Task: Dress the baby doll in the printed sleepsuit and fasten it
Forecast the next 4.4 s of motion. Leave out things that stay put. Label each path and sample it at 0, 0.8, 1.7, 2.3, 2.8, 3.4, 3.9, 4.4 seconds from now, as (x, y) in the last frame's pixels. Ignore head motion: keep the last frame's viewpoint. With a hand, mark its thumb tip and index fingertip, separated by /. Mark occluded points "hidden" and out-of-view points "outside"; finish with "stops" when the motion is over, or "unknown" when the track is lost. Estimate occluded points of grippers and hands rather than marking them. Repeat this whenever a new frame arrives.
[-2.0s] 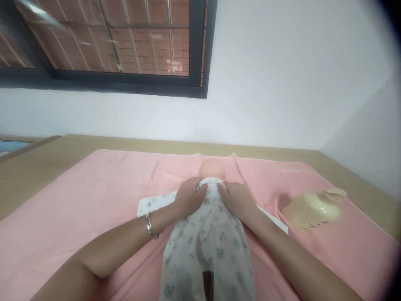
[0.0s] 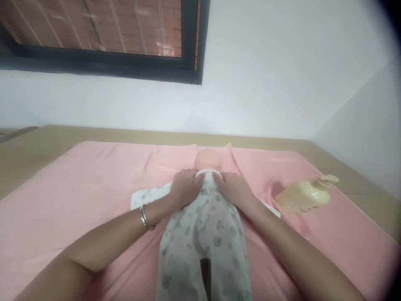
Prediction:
left hand: (203, 174)/(197, 185) (201, 174)/(198, 185) (200, 174)/(198, 185) (201, 175)/(198, 184) (201, 171)/(195, 183) (195, 172)/(192, 178) (193, 173)/(191, 177) (196, 171)/(195, 177)
right hand: (216, 176)/(220, 188) (215, 176)/(219, 186) (214, 176)/(218, 189) (213, 177)/(218, 186) (202, 202)/(204, 172) (197, 205)/(196, 177) (197, 203)/(194, 179) (198, 201)/(193, 181)

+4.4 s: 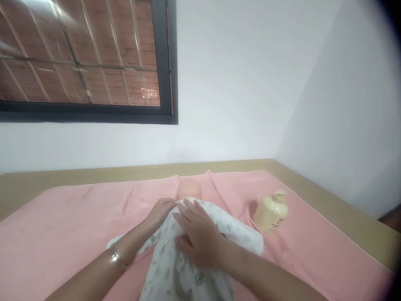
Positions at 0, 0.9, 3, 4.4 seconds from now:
left hand: (178, 205)/(179, 212) (259, 177)/(275, 191) (213, 263)/(203, 215) (170, 207)/(176, 207)
right hand: (180, 238)/(175, 216) (260, 176)/(262, 174) (196, 235)/(170, 224) (180, 236)/(173, 218)

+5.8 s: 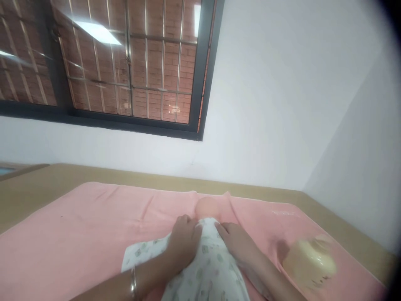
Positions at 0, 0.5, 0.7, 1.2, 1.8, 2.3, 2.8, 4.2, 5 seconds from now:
left hand: (197, 226)/(198, 235) (204, 222)/(202, 233) (203, 223)/(203, 230) (200, 223)/(198, 233) (202, 222)/(201, 233) (203, 223)/(201, 232) (203, 224)/(203, 228) (200, 226)/(200, 230) (201, 223)/(200, 232)
right hand: (220, 222)/(221, 239) (213, 223)/(217, 239) (210, 219)/(215, 234) (210, 223)/(215, 238) (212, 228)/(215, 237) (214, 224)/(218, 238) stops

